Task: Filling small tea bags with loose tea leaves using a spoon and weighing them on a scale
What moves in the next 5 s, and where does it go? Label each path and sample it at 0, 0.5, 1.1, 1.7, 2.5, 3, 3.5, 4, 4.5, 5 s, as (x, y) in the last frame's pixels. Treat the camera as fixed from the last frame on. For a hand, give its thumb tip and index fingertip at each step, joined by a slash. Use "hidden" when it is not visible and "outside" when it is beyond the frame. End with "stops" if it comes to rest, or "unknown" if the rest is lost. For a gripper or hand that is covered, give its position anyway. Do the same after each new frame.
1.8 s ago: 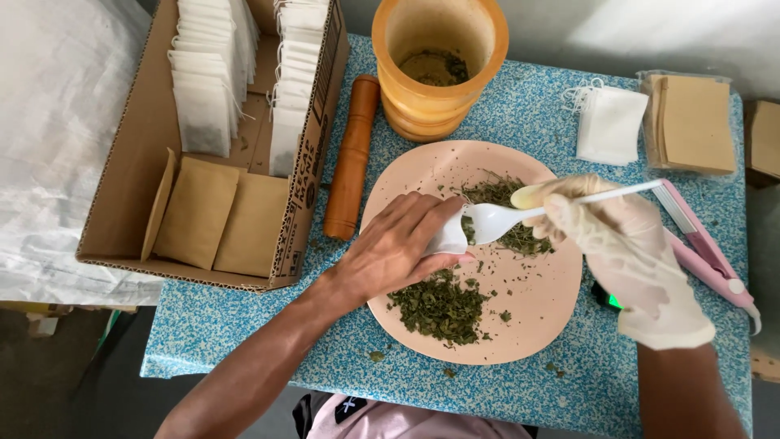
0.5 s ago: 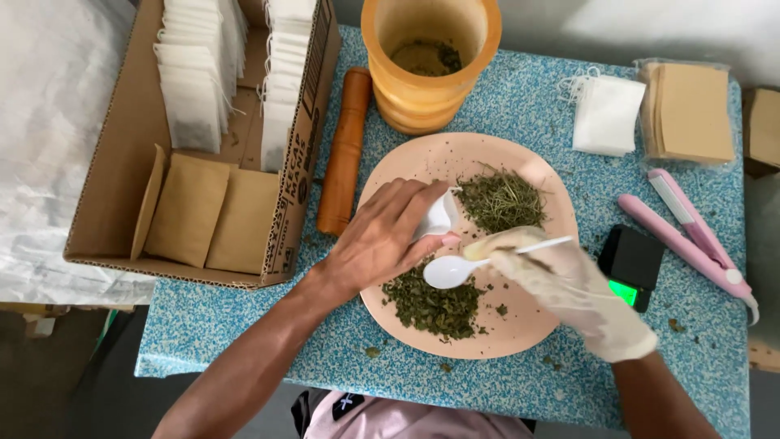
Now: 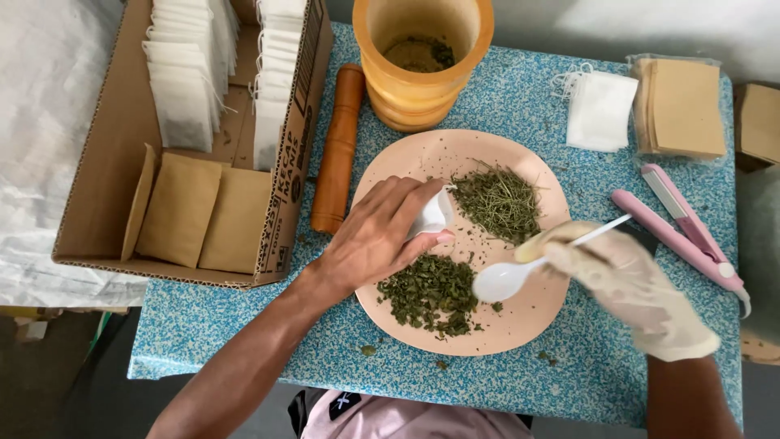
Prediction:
white plastic spoon: (528, 267) (502, 272) (510, 271) (489, 270) (488, 273) (543, 233) (497, 219) (536, 227) (504, 236) (459, 214)
white drawstring tea bag: (431, 215) (434, 217) (433, 217) (435, 216) (438, 220) (435, 232) (443, 231) (438, 224) (439, 226) (429, 209)
left hand: (448, 239)/(441, 183) (450, 241)/(446, 185) (448, 239)/(442, 185) (448, 237)/(450, 186) (450, 240)/(453, 187) (459, 264)/(448, 199) (458, 261)/(451, 199) (455, 252)/(449, 193) (455, 246)/(457, 192) (441, 231)/(442, 181)
right hand: (544, 252)/(520, 256) (515, 261)/(493, 265) (529, 265)/(497, 268) (504, 253)/(492, 253) (508, 250)/(490, 254) (594, 216)/(560, 220) (519, 219)/(492, 209) (571, 224)/(546, 204) (531, 227)/(509, 221) (493, 218)/(482, 207)

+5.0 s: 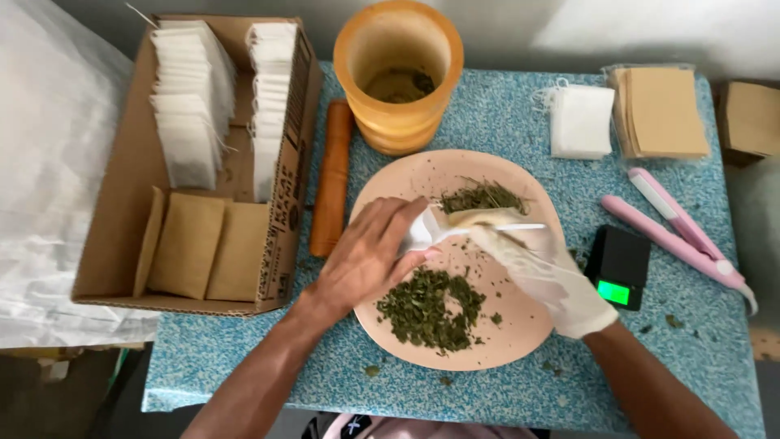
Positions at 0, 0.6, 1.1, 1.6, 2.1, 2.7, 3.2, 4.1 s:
white plastic spoon: (448, 233) (441, 257) (468, 269) (495, 268) (497, 223) (472, 248) (457, 288) (527, 258)
white drawstring tea bag: (418, 230) (416, 232) (420, 236) (421, 248) (425, 250) (420, 243) stops
left hand: (431, 251)/(429, 203) (432, 250)/(425, 201) (435, 254)/(431, 205) (440, 271)/(432, 214) (443, 272)/(434, 219) (442, 269)/(430, 214) (435, 259)/(431, 205) (436, 264)/(424, 209)
right hand: (481, 235)/(471, 225) (463, 252)/(439, 243) (483, 257)/(468, 251) (520, 250)/(495, 256) (531, 220)/(503, 213) (501, 268)/(498, 246) (476, 280)/(452, 270) (546, 246)/(527, 246)

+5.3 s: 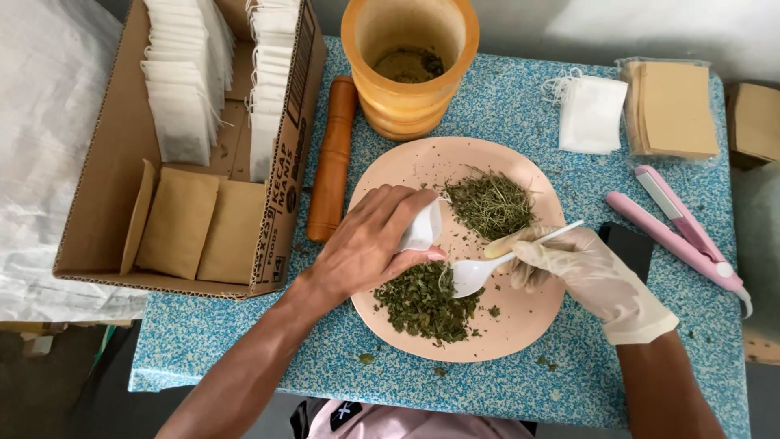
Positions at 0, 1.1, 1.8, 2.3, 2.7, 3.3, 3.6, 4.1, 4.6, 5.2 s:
white plastic spoon: (492, 265) (489, 229) (460, 237) (506, 231) (470, 266) (470, 302) (479, 230) (448, 263) (450, 273) (521, 237)
white drawstring tea bag: (422, 228) (429, 244) (423, 239) (421, 230) stops
left hand: (443, 257)/(438, 193) (454, 276)/(439, 213) (453, 266)/(433, 207) (445, 255)/(429, 202) (441, 253)/(430, 200) (443, 251)/(432, 196) (445, 248)/(432, 195) (443, 248)/(431, 196) (442, 247)/(434, 197) (448, 256)/(429, 203)
right hand: (514, 250)/(499, 256) (515, 226)/(491, 212) (474, 245)/(476, 227) (526, 220)/(507, 218) (487, 258)/(461, 256) (487, 289)/(469, 286) (505, 232)/(486, 222) (465, 254)/(452, 246) (463, 257)/(450, 258) (551, 222)/(523, 226)

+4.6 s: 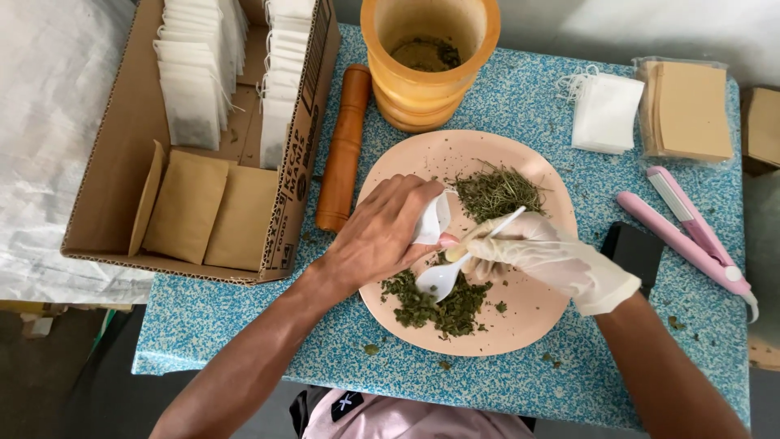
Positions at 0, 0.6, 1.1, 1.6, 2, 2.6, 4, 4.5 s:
white plastic spoon: (457, 266) (531, 232) (472, 219) (524, 215) (498, 253) (489, 266) (459, 225) (474, 238)
left hand: (453, 239)/(446, 188) (458, 248)/(441, 194) (460, 249)/(439, 190) (455, 238)/(436, 186) (453, 240)/(437, 187) (454, 235)/(445, 187) (462, 267)/(447, 198) (461, 261)/(448, 196)
right hand: (471, 251)/(458, 251) (562, 217)/(533, 221) (494, 227)/(475, 213) (553, 218)/(529, 206) (525, 249)/(499, 243) (509, 252)/(493, 250) (479, 224)/(464, 227) (489, 266)/(483, 230)

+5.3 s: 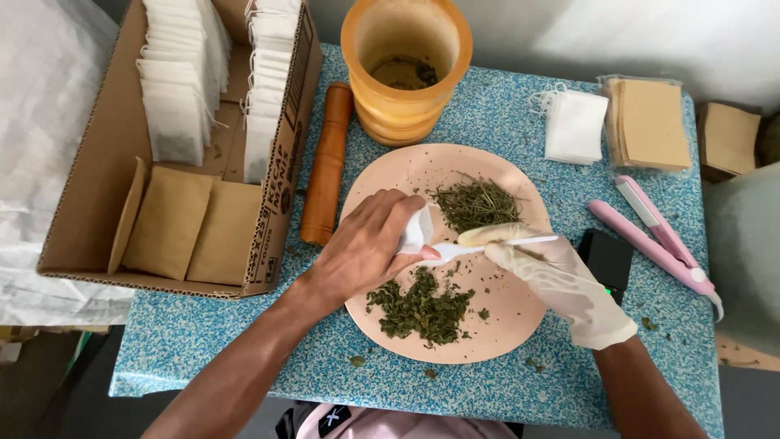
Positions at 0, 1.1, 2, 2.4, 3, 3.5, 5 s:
white plastic spoon: (461, 250) (441, 255) (513, 225) (521, 232) (479, 264) (473, 290) (462, 288)
white drawstring tea bag: (416, 230) (416, 231) (417, 236) (416, 235) (415, 229) (417, 230) (446, 226)
left hand: (437, 251)/(427, 201) (436, 254)/(428, 203) (441, 268)/(423, 206) (442, 264)/(422, 204) (439, 254)/(422, 203) (438, 256)/(424, 205) (434, 234)/(440, 226)
right hand: (498, 235)/(479, 229) (464, 256)/(447, 238) (556, 217)/(523, 210) (564, 227)/(540, 221) (503, 278)/(497, 249) (492, 318)/(492, 282) (458, 231)/(465, 209)

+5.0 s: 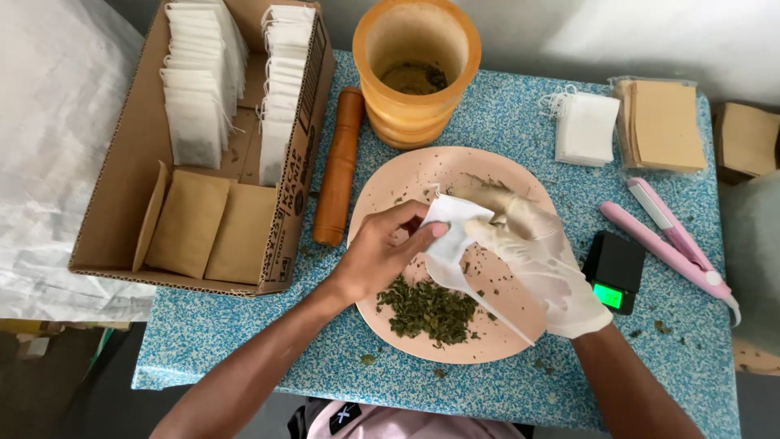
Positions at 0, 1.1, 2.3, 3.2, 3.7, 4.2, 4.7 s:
white plastic spoon: (467, 288) (467, 288) (467, 288) (467, 288) (467, 288) (470, 290) (499, 266)
white drawstring tea bag: (453, 228) (461, 213) (451, 240) (447, 244) (450, 248) (444, 240) (442, 243)
left hand: (442, 236)/(448, 228) (436, 232)/(443, 222) (442, 252)/(458, 217) (448, 261)/(455, 213) (459, 273)/(460, 220) (452, 269)/(445, 218) (439, 255)/(445, 223)
right hand: (465, 233)/(473, 212) (460, 246)/(468, 225) (468, 253)/(466, 252) (474, 271)/(470, 241) (463, 270)/(467, 237) (491, 304)/(484, 294) (518, 291)/(512, 280)

